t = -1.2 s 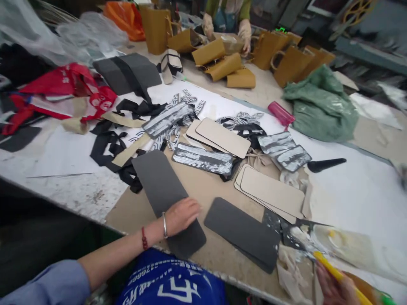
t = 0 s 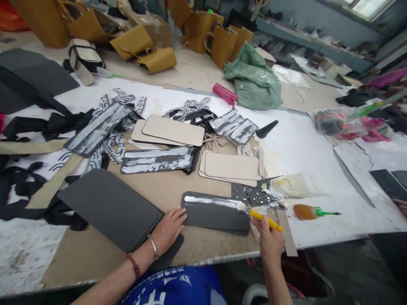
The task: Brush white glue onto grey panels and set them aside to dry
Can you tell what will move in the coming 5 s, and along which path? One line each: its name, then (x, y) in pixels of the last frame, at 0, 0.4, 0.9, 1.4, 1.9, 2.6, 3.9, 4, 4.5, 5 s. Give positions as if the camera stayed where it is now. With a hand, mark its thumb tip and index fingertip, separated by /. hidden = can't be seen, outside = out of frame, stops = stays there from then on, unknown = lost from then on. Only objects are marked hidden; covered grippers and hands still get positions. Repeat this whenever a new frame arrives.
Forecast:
yellow-handled glue brush: hidden (240, 226) (227, 229) (235, 233) (265, 233) (221, 230) (209, 223) (211, 225) (206, 237) (258, 233)
left hand: (181, 225)/(188, 217) (178, 211)/(182, 203) (180, 212)/(183, 215) (181, 212)/(181, 216) (177, 211)/(177, 215) (178, 211)/(179, 214) (177, 213)/(179, 217) stops

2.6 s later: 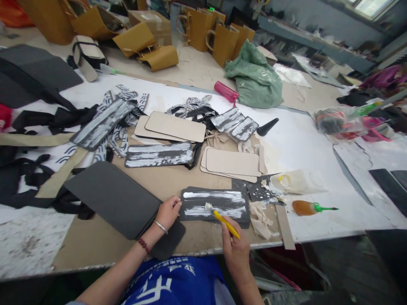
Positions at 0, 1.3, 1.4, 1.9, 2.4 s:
yellow-handled glue brush: (223, 220) (211, 214) (213, 215) (208, 227) (258, 225)
right hand: (226, 227)/(224, 217) (210, 218)/(211, 211) (212, 219)/(212, 213) (215, 232)/(212, 225) (260, 227)/(258, 222)

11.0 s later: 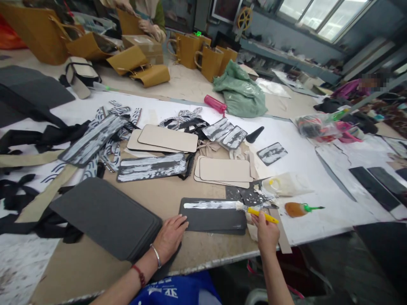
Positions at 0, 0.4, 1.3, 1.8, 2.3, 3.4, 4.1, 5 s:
yellow-handled glue brush: (257, 213) (225, 225) (263, 232) (241, 227) (196, 210) (245, 219) (242, 235) (242, 235)
left hand: (181, 231)/(189, 225) (177, 220)/(183, 214) (178, 231)/(184, 220) (178, 234)/(185, 226) (177, 235)/(185, 226) (181, 230)/(183, 226) (179, 216)/(183, 211) (179, 208)/(184, 201)
right hand: (260, 212)/(254, 216) (230, 224)/(227, 222) (268, 233)/(262, 238) (240, 230)/(239, 223) (199, 213)/(197, 208) (245, 222)/(242, 215) (241, 244)/(239, 231) (240, 244)/(240, 231)

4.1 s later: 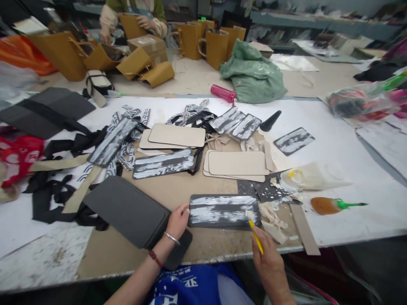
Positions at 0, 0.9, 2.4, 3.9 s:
left hand: (188, 211)/(193, 205) (189, 203)/(193, 196) (188, 213)/(190, 212) (188, 214)/(190, 212)
right hand: (253, 242)/(252, 228) (253, 242)/(252, 228) (247, 240)/(247, 231) (255, 233)/(252, 229)

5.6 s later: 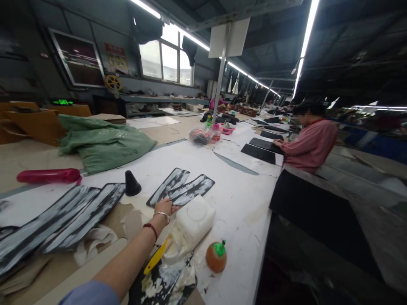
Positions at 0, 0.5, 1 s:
left hand: (173, 201)/(173, 198) (136, 230)/(132, 236) unknown

